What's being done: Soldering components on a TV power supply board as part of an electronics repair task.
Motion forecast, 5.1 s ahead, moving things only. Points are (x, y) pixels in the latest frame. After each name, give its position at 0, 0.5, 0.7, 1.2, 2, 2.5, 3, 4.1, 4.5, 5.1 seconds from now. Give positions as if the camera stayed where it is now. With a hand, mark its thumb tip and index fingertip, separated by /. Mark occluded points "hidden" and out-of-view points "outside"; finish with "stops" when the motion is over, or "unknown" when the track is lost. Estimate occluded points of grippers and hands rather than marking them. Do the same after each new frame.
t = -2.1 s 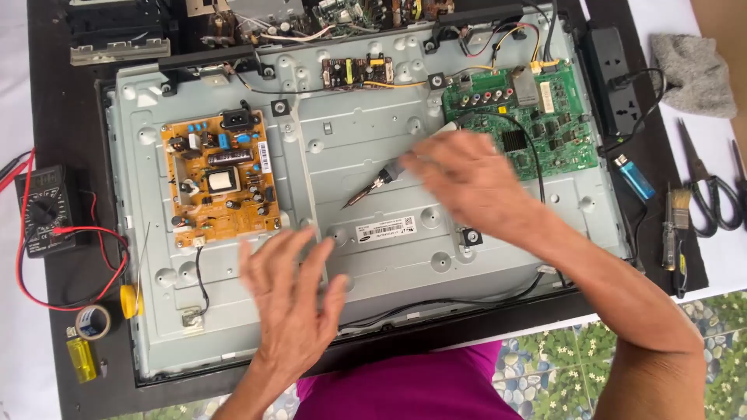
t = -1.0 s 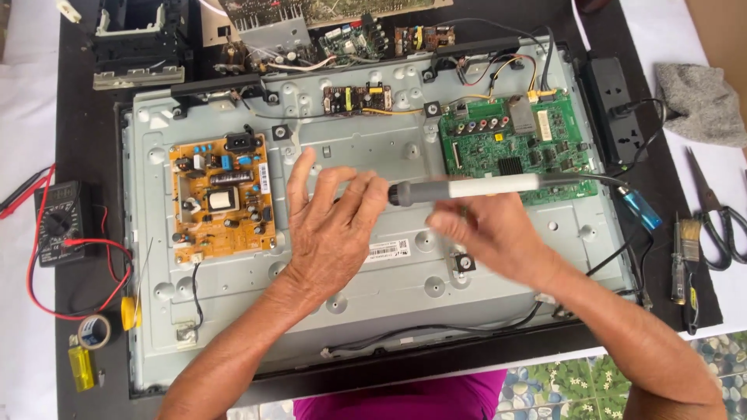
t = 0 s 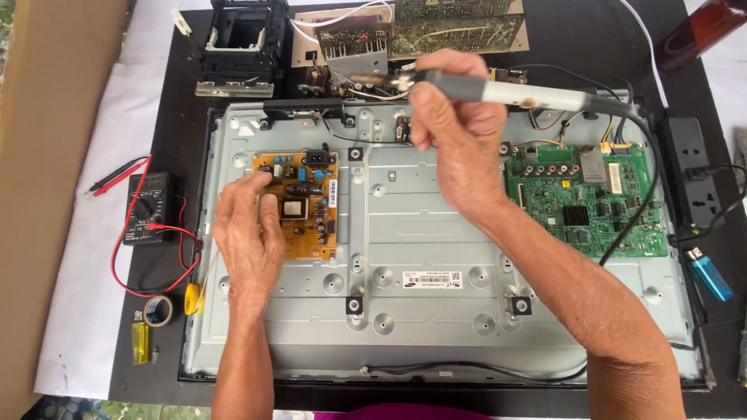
grey and white soldering iron: (484, 91) (438, 61) (401, 64) (379, 76) (329, 67) (337, 82) (349, 120) (329, 140) (321, 151) (317, 160)
left hand: (266, 195)/(267, 174) (255, 202)/(246, 179) (261, 206)/(253, 193) (257, 206)/(251, 188) (242, 212)/(250, 192) (245, 216)/(255, 198) (247, 215)/(255, 201) (253, 211)/(256, 201) (245, 211)/(257, 199) (243, 215)/(255, 202)
right hand: (422, 89)/(424, 67) (360, 59)/(367, 20) (330, 68)/(331, 34) (335, 83)/(326, 87) (289, 80)/(287, 88) (286, 110)/(285, 87) (310, 144)/(313, 129) (290, 166)/(291, 146) (286, 178)/(286, 154) (288, 186)/(286, 165)

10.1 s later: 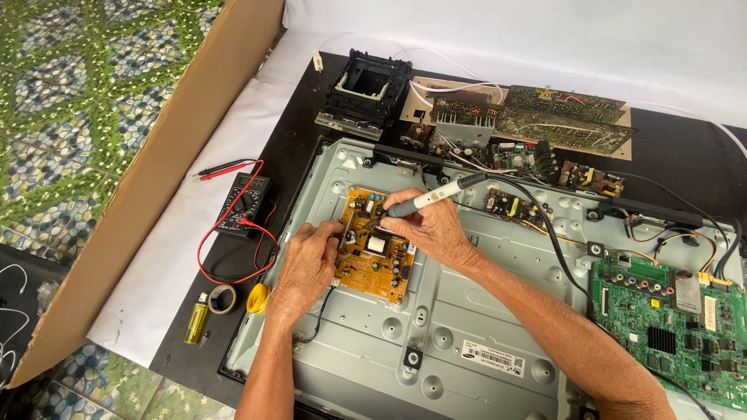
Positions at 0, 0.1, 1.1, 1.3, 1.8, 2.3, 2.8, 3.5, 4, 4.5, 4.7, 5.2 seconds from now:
yellow solder wire spool: (257, 297) (257, 297) (257, 297) (255, 296) (264, 291) (279, 270) (304, 245) stops
left hand: (333, 239)/(344, 229) (334, 239)/(345, 229) (239, 272)/(240, 258) (256, 304)/(249, 297) (263, 307)/(258, 301) (280, 288)/(271, 286) (314, 253)/(311, 230) stops

